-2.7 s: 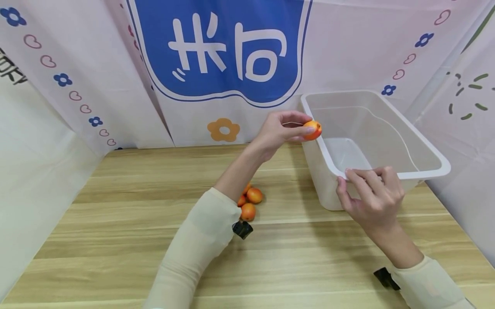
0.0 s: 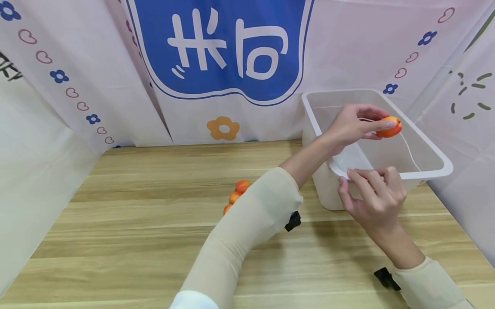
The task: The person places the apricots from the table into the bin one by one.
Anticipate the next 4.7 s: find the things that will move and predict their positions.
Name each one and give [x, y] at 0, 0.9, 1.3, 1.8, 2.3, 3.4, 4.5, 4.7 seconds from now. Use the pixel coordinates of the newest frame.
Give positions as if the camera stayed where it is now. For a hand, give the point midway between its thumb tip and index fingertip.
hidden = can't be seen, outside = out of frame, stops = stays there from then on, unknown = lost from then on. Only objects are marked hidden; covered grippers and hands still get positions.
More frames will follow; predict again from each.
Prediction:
orange-red apricot: [389, 126] [376, 129] [349, 170] [349, 170] [349, 170] [349, 170] hidden hidden
left hand: [383, 123] [372, 124] [365, 121] [354, 121] [318, 126] [277, 158] [257, 190] [257, 192]

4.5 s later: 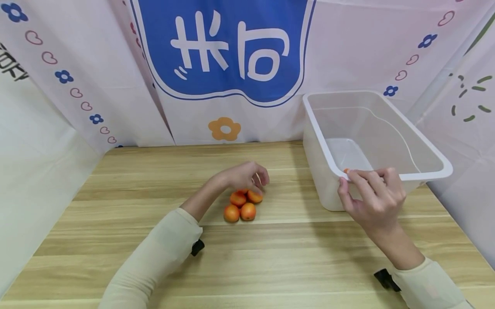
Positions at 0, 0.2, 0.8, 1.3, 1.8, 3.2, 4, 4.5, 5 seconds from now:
orange-red apricot: [255, 195] [255, 195] [256, 193] [258, 191] [262, 185] [276, 164] [284, 152] [292, 143] [296, 136]
left hand: [258, 190] [257, 192] [255, 192] [258, 188] [260, 180] [272, 160] [278, 148] [286, 138] [290, 132]

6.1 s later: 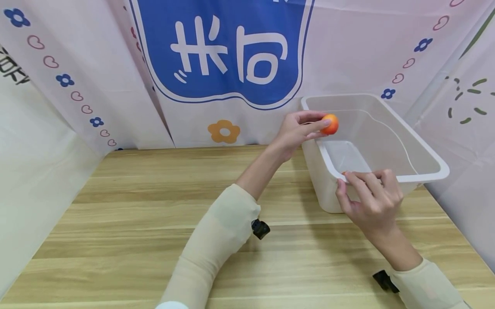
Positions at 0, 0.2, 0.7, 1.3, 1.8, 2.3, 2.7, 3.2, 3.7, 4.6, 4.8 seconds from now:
orange-red apricot: [329, 124] [335, 124] [350, 124] [368, 127] [378, 126] [379, 125] [377, 126] hidden hidden hidden hidden
left hand: [321, 120] [327, 120] [343, 120] [361, 122] [373, 122] [375, 122] [372, 122] [368, 120] [355, 120] [289, 136] [275, 144]

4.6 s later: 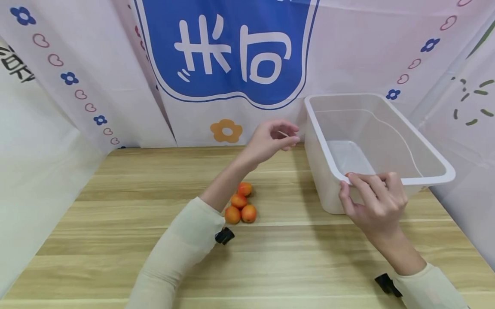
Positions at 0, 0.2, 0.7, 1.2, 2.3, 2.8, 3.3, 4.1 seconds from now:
orange-red apricot: [244, 189] [244, 189] [244, 189] [244, 189] [245, 189] [245, 189] [246, 186] [260, 165]
left hand: [292, 136] [278, 144] [256, 164] [245, 176] [246, 184] [246, 184] [247, 181] [256, 160]

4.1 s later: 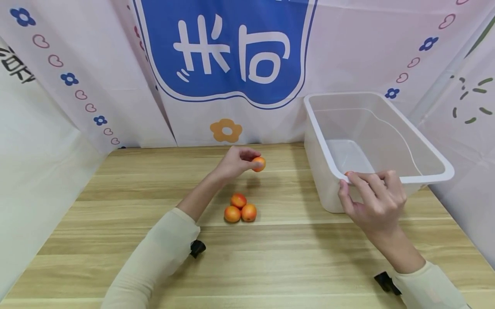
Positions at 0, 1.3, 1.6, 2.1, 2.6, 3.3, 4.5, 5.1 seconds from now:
orange-red apricot: [258, 164] [285, 143] [293, 140] [308, 135] [327, 131] [349, 128] [374, 122] [381, 127]
left hand: [255, 160] [281, 139] [289, 135] [303, 130] [321, 126] [345, 123] [370, 118] [377, 123]

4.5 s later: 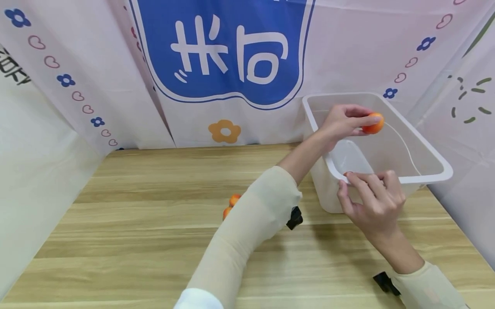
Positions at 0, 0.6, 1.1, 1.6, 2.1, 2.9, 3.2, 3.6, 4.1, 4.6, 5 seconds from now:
orange-red apricot: [373, 123] [379, 127] [362, 172] stops
orange-red apricot: [247, 214] [247, 214] [247, 214] [247, 214] [247, 214] [247, 214] [247, 214] [247, 214] [247, 214] [250, 211] [263, 197]
left hand: [369, 118] [375, 123] [368, 121] [358, 115] [334, 108] [289, 136] [277, 152] [264, 184] [250, 207] [249, 211] [260, 197]

